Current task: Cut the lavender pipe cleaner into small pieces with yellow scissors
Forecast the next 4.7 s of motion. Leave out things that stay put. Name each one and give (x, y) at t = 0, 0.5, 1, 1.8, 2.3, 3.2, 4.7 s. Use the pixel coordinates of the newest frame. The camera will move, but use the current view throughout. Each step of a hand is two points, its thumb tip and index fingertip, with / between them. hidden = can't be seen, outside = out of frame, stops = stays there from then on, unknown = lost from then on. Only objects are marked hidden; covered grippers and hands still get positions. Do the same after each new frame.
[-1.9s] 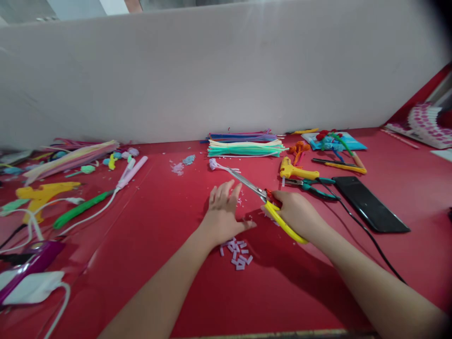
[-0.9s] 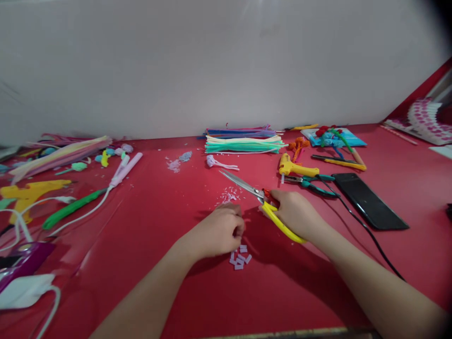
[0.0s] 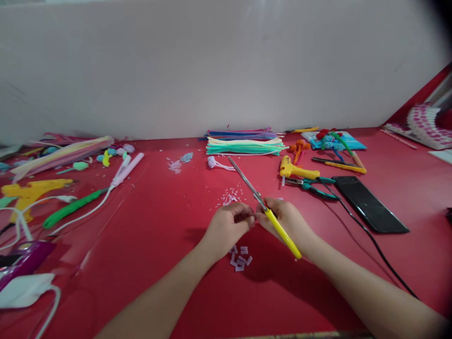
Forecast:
small lavender pipe cleaner piece: (255, 217) (222, 187) (219, 187) (219, 185) (242, 198) (233, 194) (223, 187)
left hand: (255, 220)/(256, 221) (223, 191)/(226, 191) (222, 190)/(223, 191) (221, 189)/(224, 189) (241, 200)/(244, 205) (237, 198)/(238, 200) (225, 191)/(228, 192)
right hand: (260, 217)/(262, 219) (255, 218)/(269, 217) (254, 218)/(269, 216) (257, 216)/(274, 218) (258, 209)/(264, 211) (258, 214)/(270, 213) (259, 214)/(273, 216)

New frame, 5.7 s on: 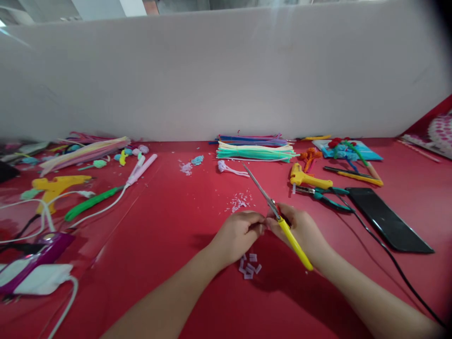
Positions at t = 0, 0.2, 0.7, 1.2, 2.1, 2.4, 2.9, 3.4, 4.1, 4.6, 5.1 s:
yellow-handled scissors: (278, 216) (278, 217) (278, 215) (269, 216) (268, 216) (268, 215) (274, 210) (282, 213) (272, 211) (268, 215) (267, 216)
small lavender pipe cleaner piece: (265, 220) (264, 221) (262, 216) (233, 192) (232, 192) (233, 191) (241, 192) (266, 221) (237, 190) (232, 191) (231, 192)
left hand: (261, 228)/(269, 233) (260, 226)/(267, 229) (260, 220)/(263, 222) (236, 197)/(239, 198) (235, 196)/(237, 197) (235, 195)/(238, 196) (242, 198)/(245, 200) (267, 223)/(269, 229) (238, 195)/(241, 195) (234, 196)/(237, 197) (234, 197)/(236, 197)
right hand: (271, 220)/(271, 223) (271, 221)/(272, 224) (270, 220)/(274, 223) (266, 223)/(279, 223) (268, 224)/(280, 224) (269, 224)/(281, 225) (271, 217)/(280, 218) (270, 220)/(273, 224) (268, 221)/(279, 219) (266, 222)/(278, 223) (268, 224)/(276, 223)

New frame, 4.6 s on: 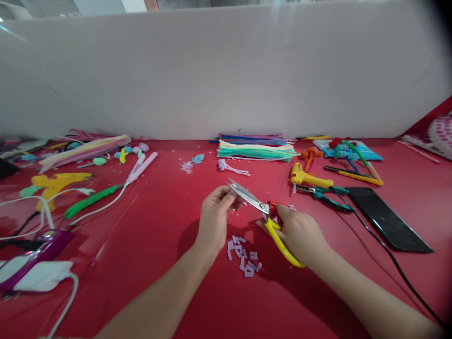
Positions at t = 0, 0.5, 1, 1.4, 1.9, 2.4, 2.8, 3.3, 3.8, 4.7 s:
yellow-handled scissors: (268, 214) (267, 215) (269, 213) (274, 208) (278, 211) (283, 210) (281, 207) (276, 209) (279, 213) (273, 210)
small lavender pipe cleaner piece: (233, 189) (232, 190) (232, 189) (234, 188) (252, 201) hidden hidden hidden hidden hidden
small lavender pipe cleaner piece: hidden hidden hidden hidden hidden hidden (255, 254) (254, 253) (265, 223) (239, 191)
left hand: (235, 194)/(238, 195) (235, 195)/(237, 195) (235, 194)/(238, 195) (234, 194)/(238, 195) (254, 205)/(255, 208) (261, 217)/(268, 219) (251, 241)/(259, 245) (251, 251)/(255, 253) (265, 223)/(264, 223) (240, 196)/(241, 194)
right hand: (267, 221)/(278, 221) (268, 222)/(277, 222) (268, 223)/(280, 223) (271, 216)/(285, 216) (273, 215)/(278, 219) (280, 217)/(281, 221) (282, 212)/(289, 215) (278, 216)/(284, 218) (272, 225)/(272, 228) (270, 220)/(283, 220)

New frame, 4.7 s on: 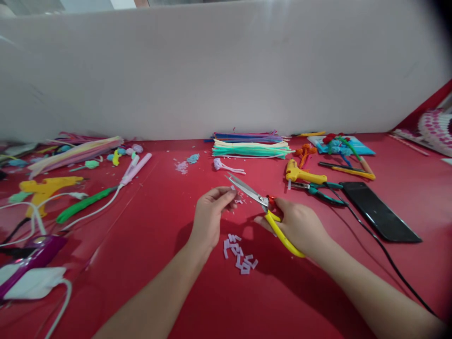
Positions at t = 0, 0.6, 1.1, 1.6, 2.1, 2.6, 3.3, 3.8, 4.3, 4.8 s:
small lavender pipe cleaner piece: (233, 189) (227, 187) (226, 187) (226, 186) (249, 200) (262, 219) (231, 190) stops
left hand: (234, 194)/(236, 193) (229, 193)/(232, 192) (229, 192)/(232, 192) (229, 192)/(231, 191) (248, 202)/(252, 208) (260, 221)/(263, 227) (233, 195)/(234, 194) stops
right hand: (265, 218)/(278, 217) (261, 219)/(275, 220) (262, 219)/(275, 220) (264, 219)/(278, 222) (266, 214)/(272, 216) (267, 219)/(270, 221) (263, 219)/(276, 216) (262, 219)/(277, 219) (262, 220)/(276, 221) (267, 215)/(281, 215)

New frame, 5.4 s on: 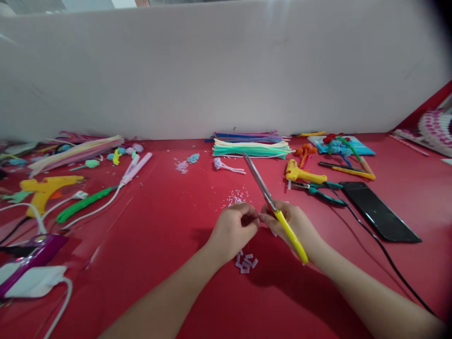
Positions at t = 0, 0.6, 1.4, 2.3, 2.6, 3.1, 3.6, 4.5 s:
yellow-handled scissors: (275, 209) (270, 208) (264, 212) (276, 200) (270, 208) (281, 200) (277, 200) (262, 212)
small lavender pipe cleaner piece: (258, 218) (245, 198) (227, 189) (250, 205) (258, 218) (262, 219) (260, 216) (231, 193)
left hand: (258, 221)/(259, 224) (247, 203)/(248, 204) (230, 194)/(232, 194) (248, 209)/(251, 210) (252, 222)/(257, 224) (257, 217)/(265, 222) (258, 218)/(260, 220) (234, 196)/(235, 196)

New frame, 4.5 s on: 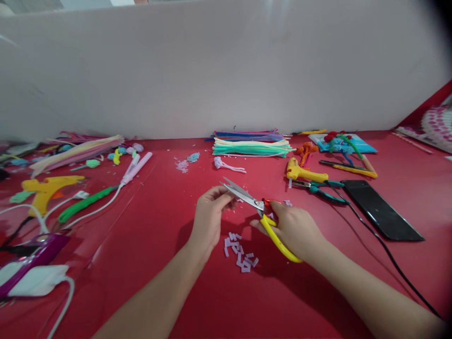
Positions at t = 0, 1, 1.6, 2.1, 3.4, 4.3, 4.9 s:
yellow-handled scissors: (263, 211) (263, 212) (264, 211) (271, 204) hidden (281, 201) (276, 205)
small lavender pipe cleaner piece: (232, 192) (226, 188) (227, 187) (232, 189) (264, 218) (263, 217) (247, 197)
left hand: (234, 196)/(235, 195) (229, 193)/(232, 195) (229, 191)/(232, 193) (234, 193)/(234, 194) (263, 221)/(266, 225) (259, 217)/(261, 223) (248, 203)/(246, 201)
right hand: (259, 221)/(274, 219) (261, 220)/(275, 219) (262, 219)/(278, 222) (267, 211)/(280, 213) unknown

